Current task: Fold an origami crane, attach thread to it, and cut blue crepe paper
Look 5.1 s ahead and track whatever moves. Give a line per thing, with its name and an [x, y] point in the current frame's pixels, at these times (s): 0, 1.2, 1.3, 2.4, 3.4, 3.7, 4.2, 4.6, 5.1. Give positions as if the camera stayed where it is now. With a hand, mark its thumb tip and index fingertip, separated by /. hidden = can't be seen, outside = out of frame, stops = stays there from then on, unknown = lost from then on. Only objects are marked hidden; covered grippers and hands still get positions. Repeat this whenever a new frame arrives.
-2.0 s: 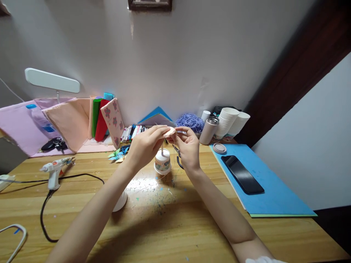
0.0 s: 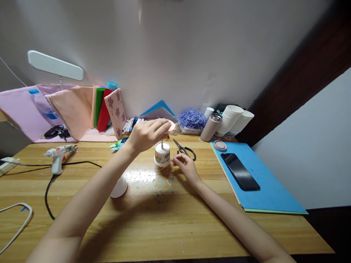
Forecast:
pink round paper disc: [169, 126] [161, 119] [158, 118] [140, 134] [130, 136] stops
patterned paper cup with stick: [162, 154] [160, 152] [159, 152] [159, 153] [143, 147] stops
white thread spool: [120, 188] [120, 188] [120, 188] [120, 188] [110, 177] [110, 162] [108, 159] stops
length of white thread: [171, 160] [170, 166] [169, 167] [164, 189] [153, 169] [154, 171] [158, 167] [156, 171] [151, 173]
left hand: [169, 132]/[171, 126] [160, 123]/[166, 118] [158, 122]/[163, 117] [144, 132]/[142, 130] [121, 183]/[117, 169] [121, 165]/[115, 155] [158, 167]/[161, 166] [154, 166]/[157, 168] [151, 165]/[154, 167]
right hand: [174, 159]/[174, 160] [175, 159]/[175, 161] [175, 160]/[175, 160] [166, 191]/[166, 192] [154, 162]/[155, 164] [154, 165]/[155, 167] [160, 167]/[160, 168] [159, 169]/[159, 170] [153, 175]/[153, 178]

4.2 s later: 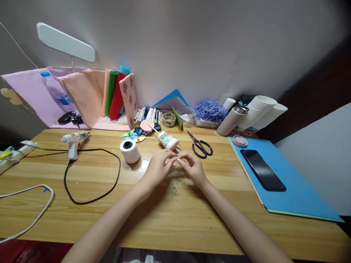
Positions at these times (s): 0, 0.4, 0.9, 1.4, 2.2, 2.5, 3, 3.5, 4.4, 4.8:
patterned paper cup with stick: [168, 141] [168, 141] [168, 141] [165, 144] [221, 145] [216, 140] stops
length of white thread: [177, 159] [174, 163] [170, 165] [158, 159] [161, 146] [169, 130] [163, 140] [160, 143] [162, 141] [173, 129]
left hand: [177, 159]/[179, 158] [173, 158]/[176, 160] [171, 157]/[173, 159] [155, 150]/[156, 153] [163, 138]/[163, 139] [172, 124]/[172, 126] [164, 129]/[165, 131] [164, 126]/[162, 131] [167, 122]/[167, 126] [174, 136]/[177, 137]
right hand: [179, 160]/[178, 161] [177, 161]/[177, 162] [172, 167]/[172, 170] [172, 153]/[172, 161] [225, 143]/[223, 141] [165, 130]/[162, 134] [160, 134]/[159, 142] [158, 137]/[157, 145] [163, 132]/[162, 134] [175, 118]/[173, 118]

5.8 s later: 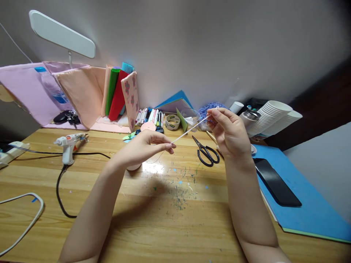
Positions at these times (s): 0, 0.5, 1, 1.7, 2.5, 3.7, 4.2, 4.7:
length of white thread: [189, 131] [192, 132] [188, 129] [163, 132] [156, 146] [165, 142] [163, 146] [166, 140]
left hand: [176, 146]/[177, 152] [177, 146]/[177, 151] [174, 139]/[172, 144] [160, 119]/[162, 119] [167, 133]/[166, 136] [170, 147]/[172, 155] [166, 152]/[166, 162] [166, 154]/[166, 163]
right hand: [211, 111]/[209, 112] [213, 110]/[211, 112] [213, 112]/[210, 114] [169, 142]/[168, 145] [158, 155]/[159, 158] [167, 135]/[164, 136] [167, 135]/[164, 135] [173, 131]/[173, 130]

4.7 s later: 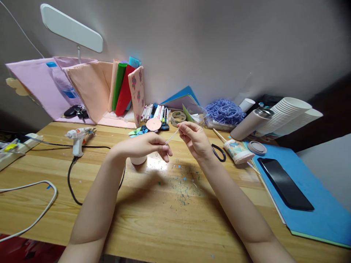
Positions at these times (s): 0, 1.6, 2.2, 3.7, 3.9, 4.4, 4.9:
white thread spool: [138, 157] [130, 141] [118, 150] [117, 142] stops
length of white thread: [173, 136] [204, 124] [223, 134] [201, 134] [209, 131] [216, 132] [215, 135]
left hand: [173, 149]/[172, 159] [121, 132]/[115, 146] [120, 144]/[111, 141] [205, 140]/[214, 150] [205, 143]/[214, 153] [207, 150]/[213, 159] [203, 160]/[199, 161]
right hand: [180, 126]/[180, 125] [228, 111]/[227, 113] [270, 103]/[269, 108] [206, 124]/[205, 127] [219, 116]/[219, 119] [234, 112]/[232, 114] [239, 110]/[236, 116]

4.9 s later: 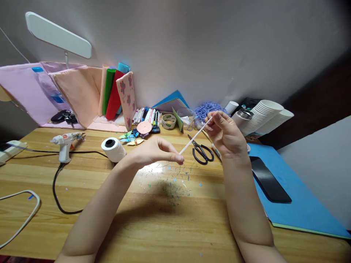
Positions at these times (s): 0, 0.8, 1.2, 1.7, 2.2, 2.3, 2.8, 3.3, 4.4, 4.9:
length of white thread: [195, 137] [165, 120] [148, 131] [146, 138] [145, 144] [144, 145] [146, 147] [155, 146] [164, 137] [164, 141]
left hand: [184, 161]/[182, 162] [145, 109]/[148, 107] [142, 109]/[143, 110] [150, 115]/[150, 120] [156, 126]/[150, 129] [157, 127]/[150, 130] [159, 128]/[153, 132] [163, 126]/[160, 134] [167, 148]/[168, 150] [167, 149]/[174, 156]
right hand: [213, 113]/[213, 118] [183, 125]/[184, 128] [154, 143]/[156, 146] [147, 150]/[149, 154] [145, 153]/[146, 156] [144, 154]/[146, 157] [156, 143]/[151, 141] [149, 158]/[146, 159] [160, 138]/[161, 143] [163, 137]/[163, 141]

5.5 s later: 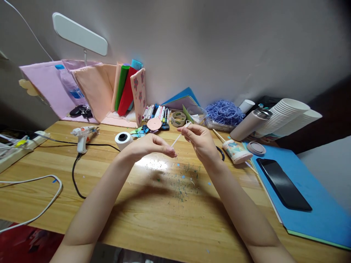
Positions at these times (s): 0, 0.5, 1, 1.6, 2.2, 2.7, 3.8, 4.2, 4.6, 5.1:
length of white thread: [177, 139] [176, 135] [167, 127] [162, 138] [150, 152] [159, 157] [168, 138] [173, 137] stops
left hand: [174, 152]/[174, 154] [171, 142]/[171, 144] [162, 122]/[161, 122] [168, 127]/[166, 129] [165, 130]/[160, 137] [173, 144]/[166, 148] [160, 144]/[161, 153] [173, 139]/[177, 142] [174, 139]/[173, 152] [172, 142]/[171, 152]
right hand: [181, 129]/[180, 132] [182, 128]/[183, 132] [176, 131]/[173, 131] [163, 140]/[160, 143] [153, 159]/[157, 171] [158, 151]/[157, 153] [179, 127]/[178, 128] [175, 131]/[172, 132] [173, 133]/[171, 134] [175, 134]/[176, 135]

